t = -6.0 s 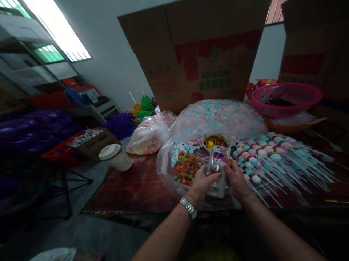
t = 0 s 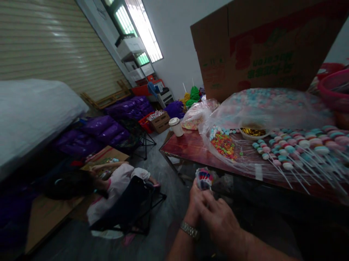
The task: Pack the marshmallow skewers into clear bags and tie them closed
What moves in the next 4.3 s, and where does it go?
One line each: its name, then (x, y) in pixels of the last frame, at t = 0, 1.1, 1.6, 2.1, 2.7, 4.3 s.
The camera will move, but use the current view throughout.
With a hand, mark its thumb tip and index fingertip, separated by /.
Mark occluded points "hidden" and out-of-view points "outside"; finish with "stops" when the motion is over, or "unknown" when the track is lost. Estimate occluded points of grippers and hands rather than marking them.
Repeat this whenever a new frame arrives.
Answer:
stack of printed clear bags: (204, 181) (244, 151) (244, 151) (244, 151) (245, 147) (241, 148)
right hand: (207, 209)/(196, 196) (256, 162)/(255, 158) (245, 162)/(242, 161) (250, 160)/(248, 160) (242, 160)/(246, 157) (252, 151)/(253, 151)

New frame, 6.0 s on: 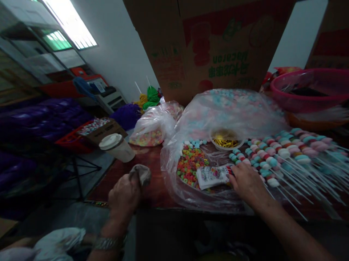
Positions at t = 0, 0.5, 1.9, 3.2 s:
stack of printed clear bags: (215, 176) (222, 174) (229, 167) (229, 167)
gray cloth rag: (141, 175) (155, 185) stops
printed clear bag: hidden hidden (223, 172) (230, 182)
left hand: (134, 178)/(134, 183) (226, 186)/(222, 164) (217, 177)/(222, 180) (218, 184)/(224, 182)
right hand: (232, 175)/(233, 175) (231, 170)/(231, 174) (292, 154)/(288, 157) unknown

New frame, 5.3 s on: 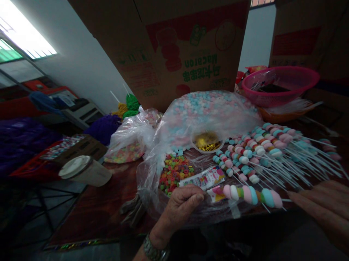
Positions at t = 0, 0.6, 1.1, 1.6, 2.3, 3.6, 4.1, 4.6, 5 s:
pastel marshmallow skewer: hidden (244, 202) (231, 203) (208, 197) (204, 196) (200, 195) (201, 193) (204, 192) (206, 189)
printed clear bag: (215, 194) (221, 202) (221, 201) (198, 188) (196, 186) (186, 178) (189, 179) (192, 180) (195, 179)
left hand: (204, 196)/(207, 205) (227, 229)/(220, 194) (238, 223)/(235, 195) (196, 163)/(193, 161) (185, 166)/(195, 165) (175, 170)/(193, 168) (187, 165)/(190, 162) (182, 167)/(195, 169) (188, 166)/(197, 169)

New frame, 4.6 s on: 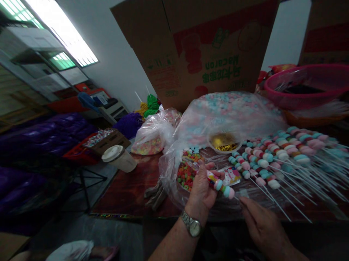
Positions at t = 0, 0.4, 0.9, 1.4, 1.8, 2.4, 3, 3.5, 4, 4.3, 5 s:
pastel marshmallow skewer: (221, 186) (222, 184) (222, 187) (222, 184) (216, 181) (215, 182) (212, 181) (215, 171) (222, 180) (212, 183) (195, 225)
printed clear bag: (209, 174) (213, 173) (211, 179) (216, 177) (210, 175) (211, 180) (211, 180) (213, 169) (222, 180) (212, 183) (195, 225)
left hand: (200, 161)/(212, 165) (207, 160)/(215, 165) (203, 162)/(210, 168) (214, 167)/(219, 171) (217, 164)/(220, 173) (199, 154)/(201, 164) (194, 159)/(205, 165) (225, 169)/(228, 180) (216, 195)/(213, 174) (218, 191)/(221, 190) (223, 219)/(216, 225)
right hand: (247, 208)/(238, 201) (238, 200)/(237, 210) (250, 210)/(241, 201) (234, 202)/(232, 212) (236, 206)/(232, 213) (251, 207)/(242, 204) (230, 212)/(229, 225) (227, 197)/(223, 203) (237, 193)/(245, 206) (237, 176)/(233, 166) (223, 211)/(215, 207)

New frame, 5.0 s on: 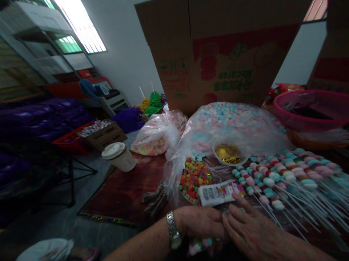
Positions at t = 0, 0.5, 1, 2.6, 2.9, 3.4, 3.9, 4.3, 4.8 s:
stack of printed clear bags: (221, 193) (221, 193) (221, 193) (221, 193) (221, 193) (221, 193) (227, 191) (225, 189) (229, 192)
pastel marshmallow skewer: (203, 244) (226, 209) (196, 201) (210, 193) (215, 201) (256, 202) hidden hidden hidden
printed clear bag: (203, 244) (226, 209) (196, 201) (210, 193) (215, 201) (256, 202) hidden hidden hidden
left hand: (233, 240)/(225, 246) (215, 209)/(220, 207) (201, 183)/(202, 186) (189, 171)/(202, 169) (201, 191)/(217, 209) (251, 224)/(245, 196) (229, 187)/(227, 186) (235, 197)/(230, 181) (250, 207)/(244, 186)
right hand: (232, 230)/(222, 224) (226, 190)/(231, 199) (235, 158)/(235, 163) (218, 207)/(213, 210) (222, 199)/(223, 210) (262, 220)/(251, 205) (293, 228)/(283, 224) (237, 186)/(235, 185) (265, 197)/(255, 198)

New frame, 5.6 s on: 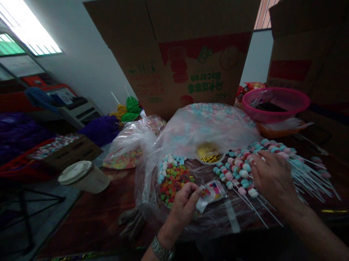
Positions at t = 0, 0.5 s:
left hand: (201, 191)/(199, 197) (209, 213)/(204, 198)
right hand: (247, 166)/(244, 159) (214, 200)/(215, 203)

